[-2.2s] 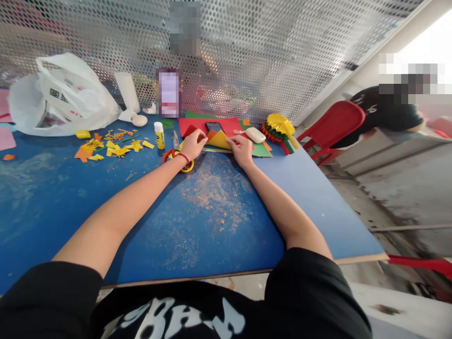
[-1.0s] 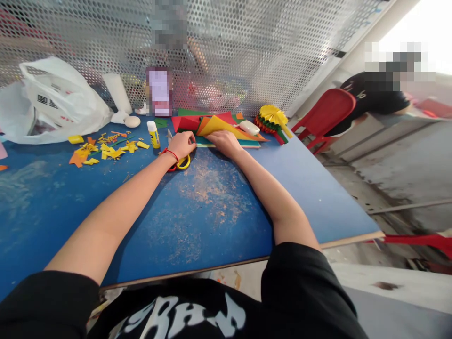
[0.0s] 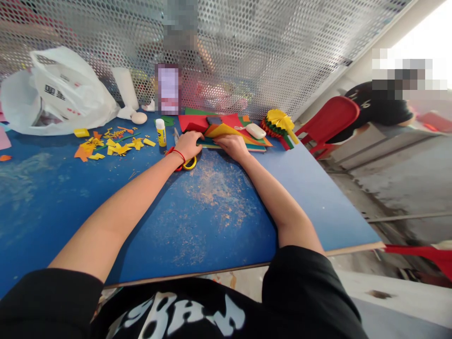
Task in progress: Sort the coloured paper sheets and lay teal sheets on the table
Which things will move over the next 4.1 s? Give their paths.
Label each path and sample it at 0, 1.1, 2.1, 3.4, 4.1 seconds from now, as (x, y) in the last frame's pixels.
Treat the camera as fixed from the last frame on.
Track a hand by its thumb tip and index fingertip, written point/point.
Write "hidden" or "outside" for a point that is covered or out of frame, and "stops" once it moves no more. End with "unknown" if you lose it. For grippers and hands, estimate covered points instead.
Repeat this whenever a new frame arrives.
stack of coloured paper sheets: (223, 129) (222, 128) (222, 127) (224, 127) (220, 107)
left hand: (199, 146)/(204, 140) (201, 144)/(205, 140) (203, 146)/(207, 141) (194, 137)/(201, 133) (201, 144)/(206, 137)
right hand: (216, 143)/(212, 142) (220, 135)/(213, 136) (208, 146)/(212, 144) (210, 141)/(211, 142) (219, 107)/(222, 113)

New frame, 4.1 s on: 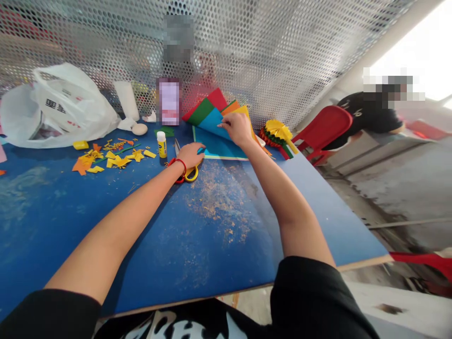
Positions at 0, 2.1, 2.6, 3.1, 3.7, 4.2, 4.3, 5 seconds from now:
stack of coloured paper sheets: (220, 118) hidden (217, 149) stops
single teal paper sheet: (215, 124) hidden (203, 263) (176, 271) (141, 337) (160, 289) (167, 285) hidden
pair of teal paper sheets: hidden hidden (210, 270) (180, 289) (187, 315) (189, 280) (184, 279) (181, 256)

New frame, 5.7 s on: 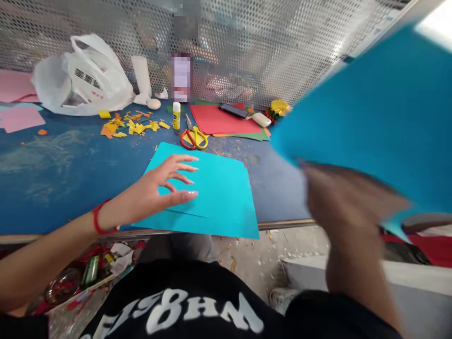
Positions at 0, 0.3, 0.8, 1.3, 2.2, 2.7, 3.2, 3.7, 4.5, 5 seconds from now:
stack of coloured paper sheets: (226, 121) (226, 121) (225, 117) (229, 103) (226, 105) (236, 90) (235, 91) (235, 86) stops
single teal paper sheet: hidden (220, 183) (222, 170) (220, 175) (220, 173) (219, 117) (234, 127) (235, 122) hidden hidden
left hand: (195, 195)/(196, 168) (197, 191)/(197, 165) (195, 174)/(194, 165) (195, 176)/(195, 169) (192, 171)/(196, 166) (202, 106)/(205, 98) (210, 119)/(212, 111) (208, 105)/(213, 101) unknown

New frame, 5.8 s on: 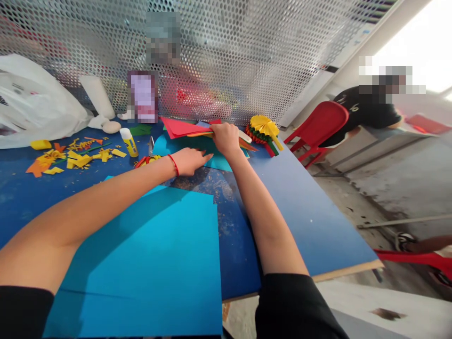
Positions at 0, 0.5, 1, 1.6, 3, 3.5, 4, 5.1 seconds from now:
stack of coloured paper sheets: (200, 131) (197, 134) (192, 141) (198, 143) (195, 142) (193, 140) (199, 140) (198, 139)
single teal paper sheet: (201, 153) (201, 156) (212, 162) (213, 165) (214, 161) hidden hidden hidden
black smartphone: (204, 124) (204, 124) (204, 124) (204, 124) (206, 130) (211, 134) hidden (179, 226)
small white oblong case: (244, 137) (244, 137) (244, 137) (237, 137) (282, 187) stops
left hand: (192, 166)/(212, 156) (196, 159)/(204, 156) (199, 162)/(201, 163) (191, 159)/(198, 155) (189, 154)/(192, 157) (194, 154)/(192, 150) (196, 151)/(199, 146) (199, 154)/(206, 148)
right hand: (217, 131)/(213, 132) (201, 141)/(203, 143) (203, 137)/(204, 136) (238, 142)/(243, 131) (216, 141)/(221, 124) (206, 138)/(217, 132) unknown

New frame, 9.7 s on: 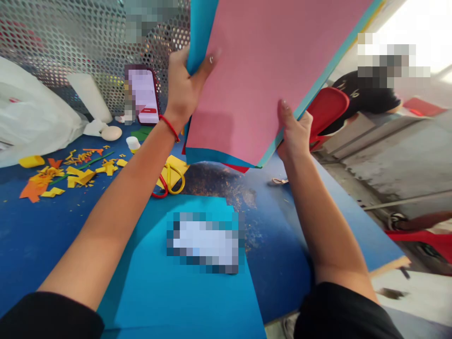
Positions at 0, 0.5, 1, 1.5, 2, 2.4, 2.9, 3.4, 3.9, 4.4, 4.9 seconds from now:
stack of coloured paper sheets: (261, 71) (265, 62) (257, 80) (245, 98) (222, 55) (222, 67) (268, 77) (248, 98) (244, 112) stops
left hand: (217, 51)/(191, 77) (212, 26)/(187, 68) (212, 46)/(189, 75) (214, 65)/(213, 68) (184, 35)/(182, 39) (181, 58)/(180, 48) (220, 93)/(209, 89) (217, 96)/(203, 97) (214, 96)/(204, 95) (214, 104)/(204, 98) (213, 110)/(205, 103)
right hand: (280, 100)/(280, 100) (292, 93)/(284, 95) (304, 88)/(284, 89) (291, 97)/(270, 95) (260, 115)/(259, 120) (259, 117)/(256, 115) (307, 101)/(312, 102) (288, 111)/(287, 113) (291, 111)/(286, 111) (281, 120)/(278, 116) (281, 118)/(279, 114)

